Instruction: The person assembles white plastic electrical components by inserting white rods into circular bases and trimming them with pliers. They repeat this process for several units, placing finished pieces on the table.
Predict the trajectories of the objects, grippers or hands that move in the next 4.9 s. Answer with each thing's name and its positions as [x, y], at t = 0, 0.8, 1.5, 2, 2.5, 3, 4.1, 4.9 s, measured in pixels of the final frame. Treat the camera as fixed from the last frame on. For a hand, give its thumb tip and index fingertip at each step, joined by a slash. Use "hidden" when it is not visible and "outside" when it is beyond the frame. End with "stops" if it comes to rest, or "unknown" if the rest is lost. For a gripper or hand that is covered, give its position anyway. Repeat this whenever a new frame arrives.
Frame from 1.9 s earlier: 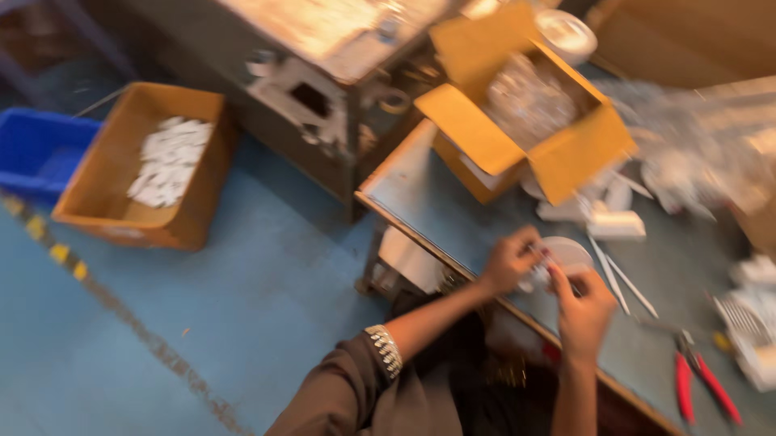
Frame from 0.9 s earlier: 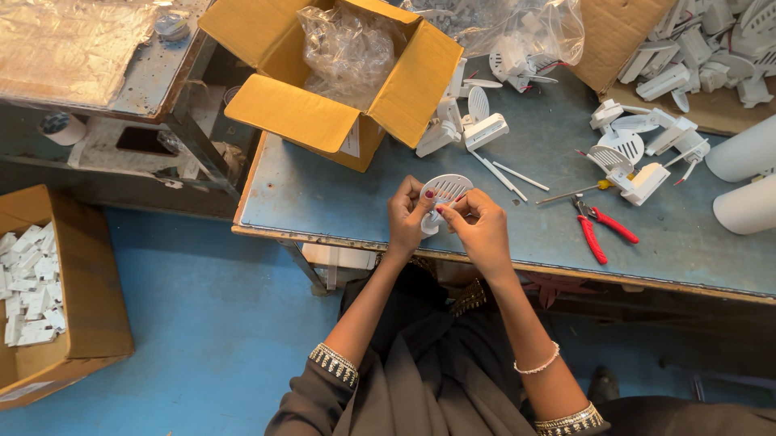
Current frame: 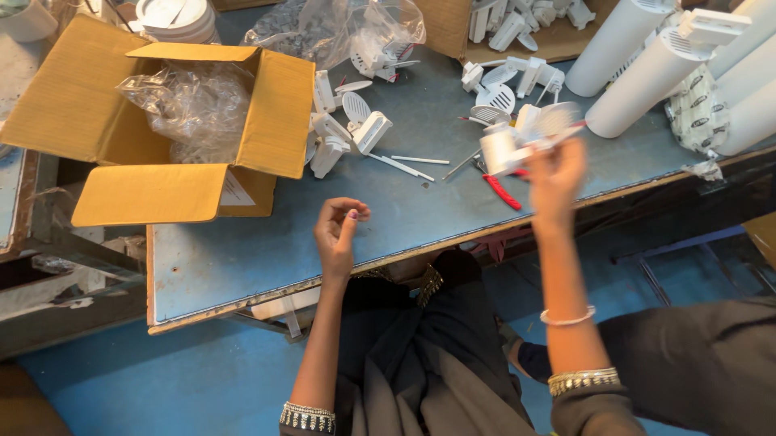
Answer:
white plastic component with round slotted base: [529, 139] [521, 113] [521, 113] [521, 113] [521, 113] [521, 113] hidden hidden
white plastic component with round slotted base: [367, 126] [367, 126] [368, 175] [348, 347] [330, 365] [333, 369] [375, 372] [367, 373]
thin white rod: [384, 164] [384, 164] [384, 164] [384, 164] [384, 164] [388, 174] [400, 303] [395, 313]
left hand: [354, 210]/[358, 204] [348, 222]/[353, 221] [323, 224]/[334, 216] [303, 317]/[316, 305] [302, 347]/[317, 345] [317, 348]/[328, 354] [373, 363]/[380, 355] [369, 365]/[368, 360]
right hand: [535, 147]/[543, 141] [384, 130]/[399, 111] [399, 170]/[389, 174] [373, 341]/[363, 334] [348, 371]/[338, 358] [388, 195]/[391, 183] [382, 326]/[380, 324] [375, 339]/[372, 335]

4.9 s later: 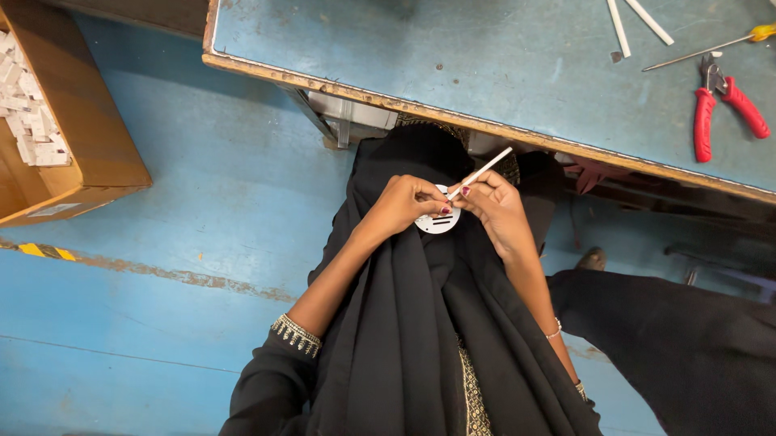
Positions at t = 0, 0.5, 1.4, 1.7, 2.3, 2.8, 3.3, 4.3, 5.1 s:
white plastic component with round slotted base: [436, 212] [436, 210] [436, 208] [435, 205] [434, 205] [437, 204] [429, 198] stops
thin white rod: [480, 173] [479, 186] [477, 185] [475, 186] [472, 196] [467, 188] [456, 192] [450, 190] [445, 188]
left hand: [446, 208]/[446, 203] [437, 213]/[442, 183] [434, 223]/[437, 210] [432, 219]/[435, 206] [430, 215]/[433, 204] [436, 217]/[436, 203] [429, 210]/[433, 196] [429, 217]/[434, 197] [424, 208]/[429, 193]
right hand: [466, 188]/[465, 183] [460, 193]/[467, 188] [455, 205]/[450, 206] [455, 202]/[448, 205] [446, 208]/[440, 205] [463, 198]/[455, 189] [439, 193]/[437, 199] stops

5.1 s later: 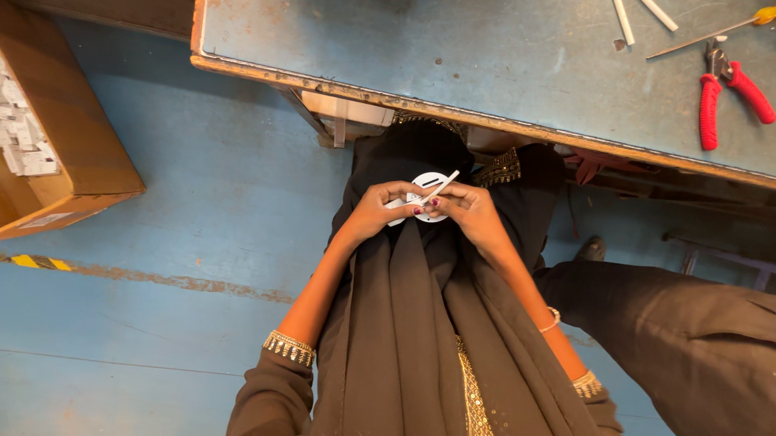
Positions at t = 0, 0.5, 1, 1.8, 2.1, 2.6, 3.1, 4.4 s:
white plastic component with round slotted base: [423, 199] [425, 194] [429, 197] [428, 197] [427, 196] [430, 200] [426, 197] [555, 41]
thin white rod: [439, 189] [448, 189] [452, 186] [446, 189] [443, 190] [446, 191] [441, 194] [586, 70]
left hand: [417, 209]/[423, 193] [422, 204]/[427, 191] [425, 207]/[429, 193] [425, 206]/[428, 192] [422, 205]/[427, 192] [426, 210]/[429, 197] [421, 207]/[425, 194] [520, 71]/[545, 45]
right hand: [436, 198]/[427, 195] [439, 192]/[435, 191] [448, 188]/[445, 189] [447, 189]/[439, 181] [445, 189]/[438, 189] [444, 189]/[442, 195] [442, 195]/[434, 192] [612, 76]/[606, 70]

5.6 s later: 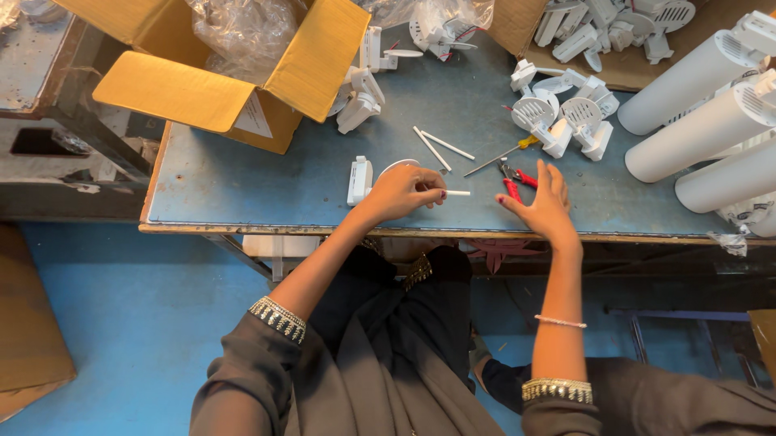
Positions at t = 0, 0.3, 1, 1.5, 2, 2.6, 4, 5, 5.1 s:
thin white rod: [446, 193] [447, 193] [444, 194] [445, 197] [444, 196] [445, 194] [440, 187] [432, 182] [431, 179]
red-handled cutting pliers: [514, 180] [519, 188] [443, 237] [451, 229] [452, 227] [454, 223] [455, 216] [488, 183] [491, 181]
right hand: [496, 196]/[537, 160] [514, 202]/[530, 180] [439, 249]/[430, 240] [447, 242]/[438, 231] [442, 226]/[440, 238] [442, 225]/[448, 242] [444, 215]/[448, 228] [480, 189]/[497, 176] [481, 186]/[499, 171]

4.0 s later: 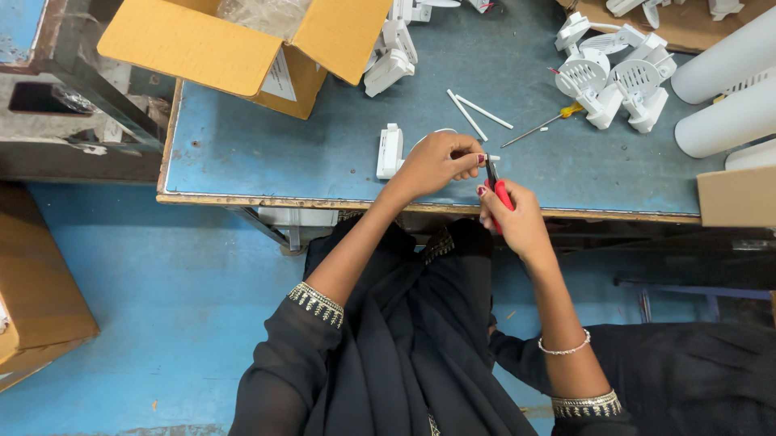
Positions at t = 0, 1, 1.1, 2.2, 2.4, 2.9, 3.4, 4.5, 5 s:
white plastic component with round slotted base: [399, 150] [397, 151] [397, 151] [427, 151] [427, 151] [427, 151] [428, 151] [422, 155] [599, 50]
thin white rod: [478, 159] [469, 153] [469, 149] [445, 166] [444, 165] [442, 166] [442, 166] [440, 165] hidden
red-handled cutting pliers: [497, 191] [532, 155] [534, 153] [545, 155] stops
left hand: [481, 157]/[479, 165] [478, 154]/[474, 160] [479, 155]/[475, 157] [422, 136]/[412, 149] [423, 135]/[413, 147] [423, 136]/[414, 148] [424, 136]/[414, 149] [413, 131]/[404, 142] [373, 117]/[382, 126]
right hand: [481, 188]/[483, 202] [517, 160]/[537, 147] [518, 156]/[539, 140] [432, 163]/[432, 168] [450, 169]/[448, 159] [437, 168]/[433, 167] [434, 162]/[432, 170] [443, 158]/[443, 167] [665, 1]/[659, 23]

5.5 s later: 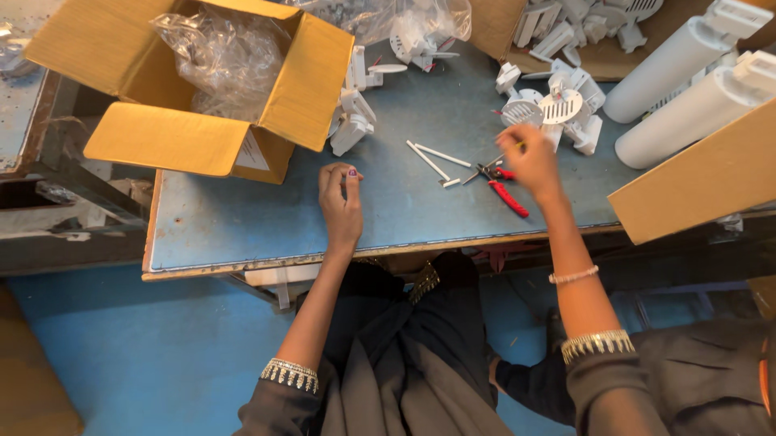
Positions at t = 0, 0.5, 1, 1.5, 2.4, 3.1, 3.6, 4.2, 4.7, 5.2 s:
white plastic component with round slotted base: [353, 125] [353, 125] [353, 125] [353, 125] [396, 97] [383, 182] [374, 186] [374, 177] [366, 180] [365, 181]
thin white rod: [428, 161] [428, 161] [428, 161] [428, 161] [461, 142] [463, 168] [446, 148] [482, 160] [483, 168] [472, 159]
short white rod offcut: [452, 183] [449, 163] hidden hidden hidden hidden hidden hidden hidden hidden
left hand: [352, 172]/[358, 179] [362, 170]/[366, 173] [369, 167]/[368, 172] [364, 146]/[335, 125] [380, 67]/[376, 70] [351, 179]/[358, 169] [415, 187]/[417, 160] [419, 172]/[427, 170] [424, 181]/[425, 182] [425, 182]/[427, 181]
right hand: [503, 138]/[504, 134] [451, 165]/[451, 158] [286, 16]/outside [439, 168]/[444, 156] [460, 162]/[462, 158] [436, 174]/[425, 176] [425, 164]/[423, 170] [481, 147]/[449, 164] [454, 169]/[443, 167] [445, 169]/[439, 171]

